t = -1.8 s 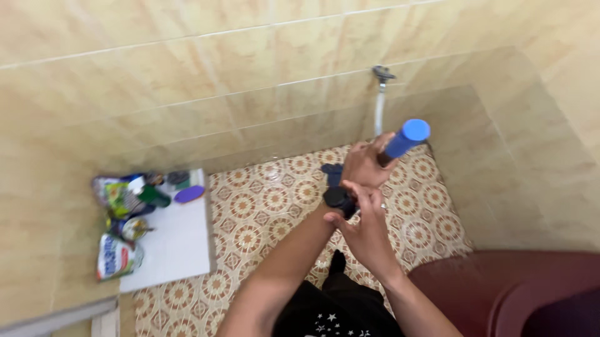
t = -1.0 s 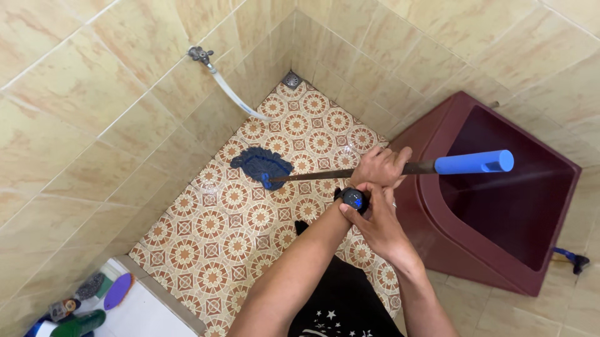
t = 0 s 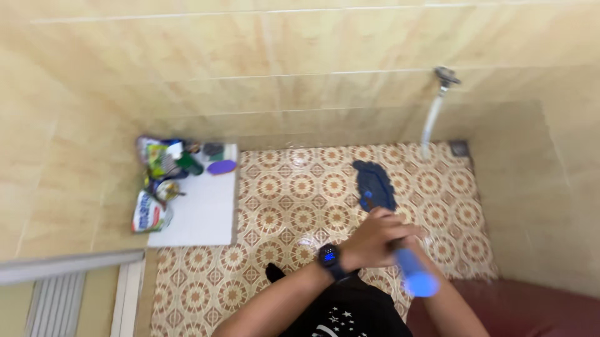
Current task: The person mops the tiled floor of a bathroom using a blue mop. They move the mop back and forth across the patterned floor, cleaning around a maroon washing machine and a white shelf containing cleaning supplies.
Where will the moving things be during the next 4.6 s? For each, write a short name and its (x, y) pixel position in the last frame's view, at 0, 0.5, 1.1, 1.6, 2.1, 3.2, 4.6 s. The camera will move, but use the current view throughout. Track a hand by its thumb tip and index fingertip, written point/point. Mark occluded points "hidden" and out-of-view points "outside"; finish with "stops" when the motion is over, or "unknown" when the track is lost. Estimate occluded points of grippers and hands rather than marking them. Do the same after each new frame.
blue mop with dark handle: (380, 214) (299, 243) (385, 188) (317, 227) (351, 211) (339, 231) (368, 225)
left hand: (409, 250)/(414, 242) (278, 280)/(277, 275) (389, 214)/(394, 210) (292, 265)/(294, 255) (335, 237)/(338, 232) (319, 267)/(324, 263) (356, 256)/(362, 252)
right hand: (372, 224)/(372, 212) (300, 235)/(302, 231) (371, 183)/(374, 175) (311, 223)/(317, 220) (345, 209)/(347, 205) (329, 228)/(334, 229) (361, 225)/(363, 214)

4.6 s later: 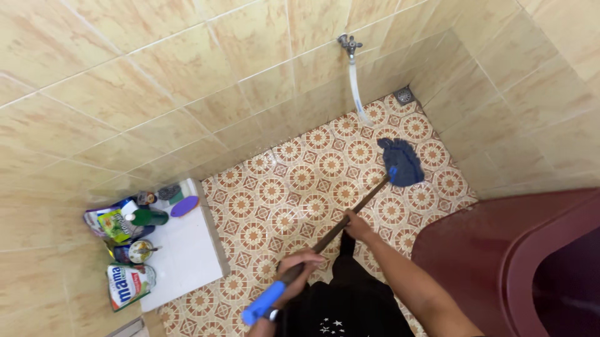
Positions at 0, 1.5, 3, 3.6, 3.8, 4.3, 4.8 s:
blue mop with dark handle: (339, 227) (415, 234) (446, 234) (343, 275) (315, 282) (362, 258) (362, 262)
left hand: (318, 264)/(323, 260) (402, 274)/(406, 271) (452, 268)/(459, 266) (313, 325)/(318, 320) outside/(280, 333) (349, 293)/(355, 288) (340, 303)/(347, 303)
right hand: (340, 224)/(340, 213) (409, 239)/(418, 212) (433, 232)/(440, 210) (341, 264)/(340, 253) (314, 276)/(314, 271) (357, 248)/(357, 243) (351, 246)/(359, 246)

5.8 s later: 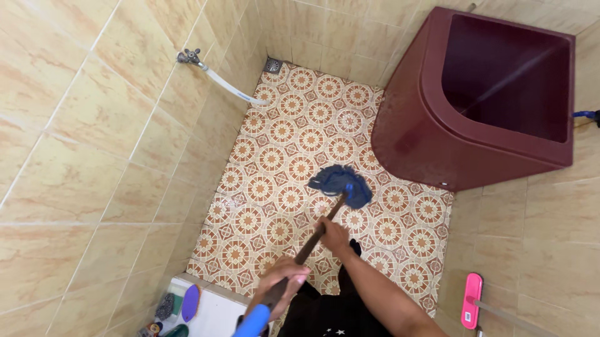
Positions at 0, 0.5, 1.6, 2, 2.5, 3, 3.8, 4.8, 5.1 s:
blue mop with dark handle: (316, 236) (309, 248) (426, 263) (387, 271) (344, 257) (384, 258) (415, 262) (267, 275) (281, 243)
left hand: (305, 282)/(308, 276) (278, 302)/(275, 305) (416, 307)/(423, 308) (372, 324)/(382, 325) (351, 334)/(362, 333) (402, 333)/(404, 317) (407, 306)/(416, 302) outside/(240, 331) (265, 301)/(255, 290)
right hand: (316, 228)/(318, 227) (309, 240)/(312, 233) (417, 258)/(420, 244) (380, 257)/(383, 252) (328, 245)/(330, 241) (365, 255)/(362, 248) (401, 251)/(407, 249) (276, 268)/(279, 262) (290, 239)/(289, 235)

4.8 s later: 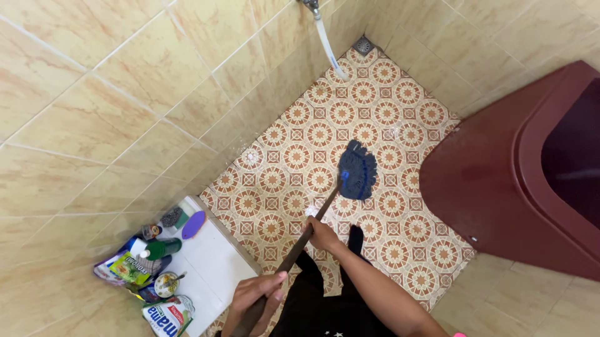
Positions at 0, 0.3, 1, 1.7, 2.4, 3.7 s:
blue mop with dark handle: (306, 235) (329, 213) (433, 144) (358, 212) (413, 149) (351, 207)
left hand: (282, 292)/(284, 273) (306, 258)/(302, 243) (440, 164)/(443, 160) (364, 258)/(366, 250) (423, 180)/(428, 176) (348, 235)/(347, 230)
right hand: (304, 231)/(308, 228) (329, 213)/(330, 209) (418, 149)/(431, 126) (355, 212)/(350, 202) (399, 154)/(407, 132) (345, 199)/(347, 191)

